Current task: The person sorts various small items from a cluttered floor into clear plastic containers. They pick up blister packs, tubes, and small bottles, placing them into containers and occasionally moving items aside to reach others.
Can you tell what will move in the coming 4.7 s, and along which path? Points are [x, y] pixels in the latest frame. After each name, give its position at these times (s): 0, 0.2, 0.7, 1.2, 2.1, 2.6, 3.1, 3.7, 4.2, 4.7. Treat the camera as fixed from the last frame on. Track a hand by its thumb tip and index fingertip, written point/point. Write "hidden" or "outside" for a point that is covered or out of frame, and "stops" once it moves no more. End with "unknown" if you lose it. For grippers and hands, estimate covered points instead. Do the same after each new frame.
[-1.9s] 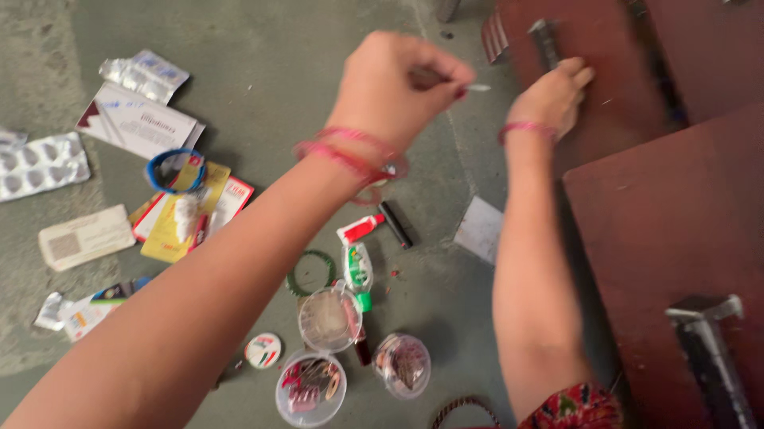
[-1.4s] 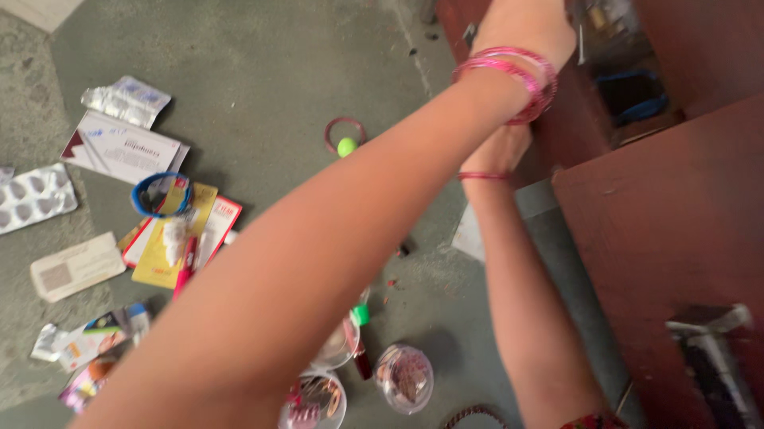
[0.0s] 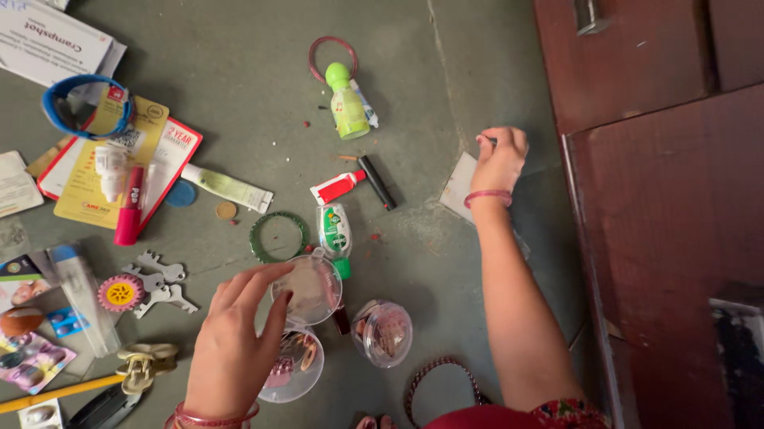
wooden drawer with metal handle: [590, 12] [590, 12] outside outside [579, 0] [573, 29] [573, 29] [573, 29] outside outside
small blue and white tube: [368, 107] [368, 107] [368, 107] [368, 107] [368, 107] [390, 122] [320, 319] [462, 128] outside hidden
left hand: [287, 296]/[289, 264] [303, 298]/[305, 265] [315, 309]/[315, 274] [312, 311]/[312, 278] [269, 333]/[244, 316] [239, 358]/[227, 322] [288, 365]/[274, 318] [255, 360]/[244, 296] [284, 351]/[284, 313] [289, 345]/[287, 308]
right hand: [485, 134]/[489, 131] [531, 83]/[538, 72] outside outside [505, 82]/[566, 42] [381, 148]/[386, 135] [327, 327]/[317, 312] [466, 149]/[472, 132] outside unknown

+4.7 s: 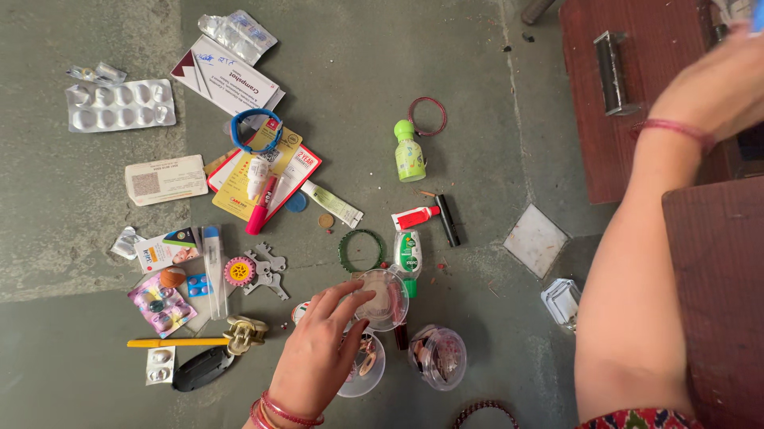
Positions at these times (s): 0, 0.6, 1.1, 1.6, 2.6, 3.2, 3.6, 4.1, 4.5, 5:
wooden drawer with metal handle: [636, 69] [611, 77] [645, 98] [645, 98] [645, 98] [645, 98] [645, 98] [645, 98] hidden hidden
lime green bottle with round cap: [409, 153] [409, 153] [409, 153] [354, 168] [345, 159] stops
pale green cream tube: [333, 204] [333, 204] [333, 204] [313, 185] [297, 303] [324, 279] [316, 281] [306, 274] [331, 288] hidden
clear round plastic lid: [381, 299] [381, 299] [381, 299] [381, 299] [363, 282] [337, 321] [329, 327] [339, 342] stops
clear tub of safety pins and pink items: [363, 363] [363, 363] [363, 363] [363, 363] [338, 344] [333, 333] [328, 334] [339, 343] stops
small clear lidded tub of hair clips: [438, 356] [438, 356] [438, 356] [438, 356] [438, 356] [438, 356] [438, 356] [438, 356] [438, 356] [422, 356]
lip gloss with dark cap: [401, 334] [401, 334] [401, 334] [401, 334] [401, 334] [401, 334] [401, 334] [380, 318] [334, 302] [283, 311]
left hand: [365, 326]/[370, 292] [364, 326]/[352, 327] [321, 301]/[323, 280] [299, 214]/[295, 201] [299, 316]/[295, 336] [331, 321]/[314, 295] [315, 315]/[317, 296] [312, 302]/[303, 317] [351, 301]/[359, 295] [323, 285]/[314, 311]

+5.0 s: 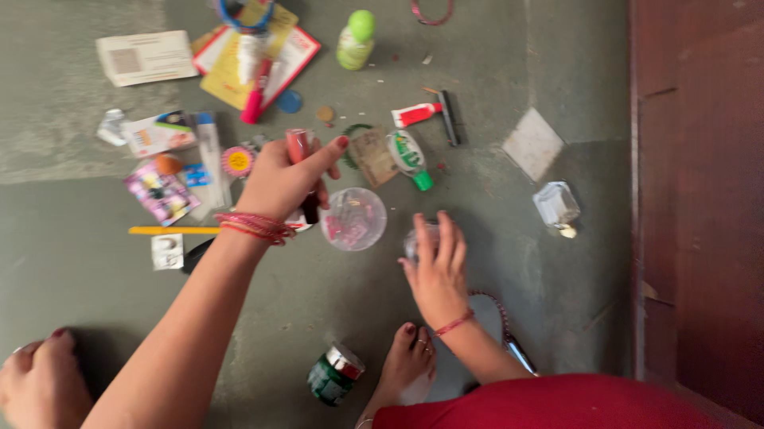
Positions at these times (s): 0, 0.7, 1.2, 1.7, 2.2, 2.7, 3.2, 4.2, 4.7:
pale green cream tube: hidden hidden hidden hidden hidden hidden hidden [301, 134] [260, 111]
small clear lidded tub of hair clips: [426, 244] [434, 241] [432, 238] [423, 240] [424, 243] [423, 244] [437, 239] [368, 155] [335, 118]
lip gloss with dark cap: [302, 170] [405, 159] [405, 209] [404, 246] [401, 244] [402, 245] [404, 242] [318, 144] [275, 117]
dark green jar with silver lid: [335, 374] [335, 374] [335, 374] [335, 374] [335, 374] [335, 374] [335, 374] [348, 358] [437, 273]
left hand: [342, 145]/[331, 178] [430, 152]/[402, 174] [406, 246]/[397, 242] [407, 260]/[405, 225] [412, 249]/[407, 227] [415, 248]/[410, 223] [426, 244]/[408, 228] [355, 147]/[323, 159] [317, 108]/[301, 129]
right hand: [403, 261]/[423, 217] [400, 257]/[423, 215] [449, 234]/[456, 197] [407, 258]/[424, 208] [408, 256]/[428, 208] [410, 253]/[425, 213] [428, 263]/[447, 205] [364, 374]/[335, 335] [377, 285]/[398, 203]

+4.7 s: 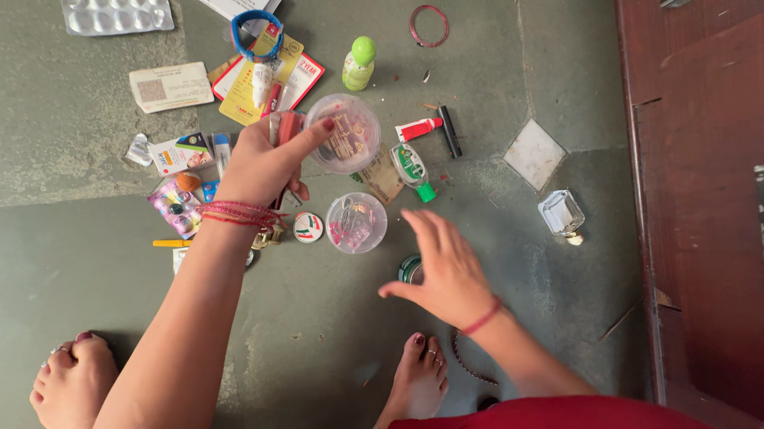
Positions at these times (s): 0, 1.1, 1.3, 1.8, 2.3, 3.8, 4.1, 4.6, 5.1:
pale green cream tube: [275, 129] hidden hidden hidden hidden [456, 161] [456, 165] [448, 168] [443, 174]
clear round plastic lid: [356, 223] [576, 258] [573, 260] [572, 237] [574, 223] hidden hidden hidden hidden
clear tub of safety pins and pink items: [356, 224] [555, 252] [552, 255] [546, 234] [547, 221] outside hidden hidden hidden
small clear lidded tub of hair clips: [343, 133] [501, 231] [500, 236] [493, 225] [489, 217] hidden hidden hidden hidden
lip gloss with dark cap: [289, 133] [478, 217] [479, 218] [471, 209] [454, 192] [466, 170] [465, 175] [457, 178] [452, 184]
left hand: [326, 125]/[312, 145] [516, 235]/[504, 210] [516, 241]/[505, 215] [514, 233]/[494, 211] [488, 199]/[476, 192] [496, 185]/[474, 191] [491, 189]/[473, 191] [487, 191]/[468, 190] [475, 198]/[461, 195]
right hand: [385, 293]/[404, 213] [505, 266]/[636, 233] [503, 272]/[613, 237] [501, 261]/[599, 210] [503, 249]/[601, 199] [762, 211]/outside outside outside outside

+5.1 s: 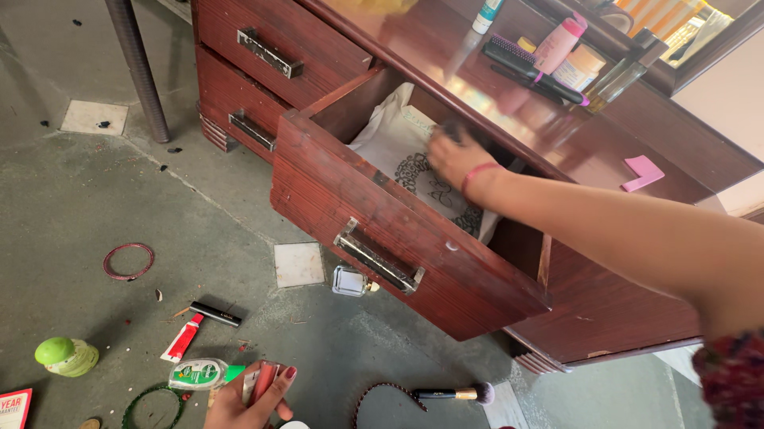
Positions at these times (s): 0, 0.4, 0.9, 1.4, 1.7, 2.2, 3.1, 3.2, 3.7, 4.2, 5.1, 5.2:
pale green cream tube: [250, 386] [251, 395] [253, 394] [256, 398] [258, 399] [260, 397] outside outside outside outside stops
lip gloss with dark cap: [265, 383] [265, 392] [267, 390] [271, 396] [272, 397] [274, 394] [262, 420] outside outside outside stops
thin red bangle: [129, 261] [129, 261] [129, 261] [129, 261] [129, 261] [129, 261] [129, 261] [129, 261] [168, 269] [99, 389] outside outside
left hand: [292, 372]/[285, 376] [293, 380]/[289, 384] [297, 380]/[289, 384] [298, 383]/[293, 387] [299, 384]/[293, 390] [301, 383]/[294, 390] [260, 389]/[253, 370] [243, 407]/[237, 392] outside outside outside outside
right hand: [464, 165]/[439, 145] [444, 182]/[428, 126] [449, 189]/[481, 147] [448, 146]/[445, 107] [455, 166]/[427, 147] [475, 198]/[455, 164] [84, 297]/[72, 258] [121, 303]/[125, 283] [175, 280]/[174, 273] [86, 381]/[101, 385] outside outside

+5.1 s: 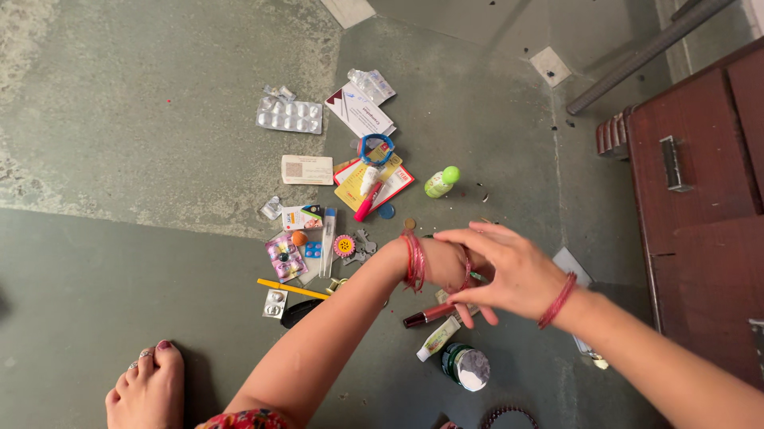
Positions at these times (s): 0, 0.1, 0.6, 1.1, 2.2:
white ID card with QR code: [307, 170] [307, 170] [307, 170] [315, 158] [467, 192]
left hand: [468, 308]/[499, 289] [469, 317]/[498, 300] [354, 181]/[354, 155] [306, 162]/[308, 154] [433, 196]/[440, 185]
right hand: [452, 298]/[440, 236] [443, 309]/[432, 244] [453, 223]/[446, 186] [459, 247]/[449, 223] [489, 199]/[492, 204]

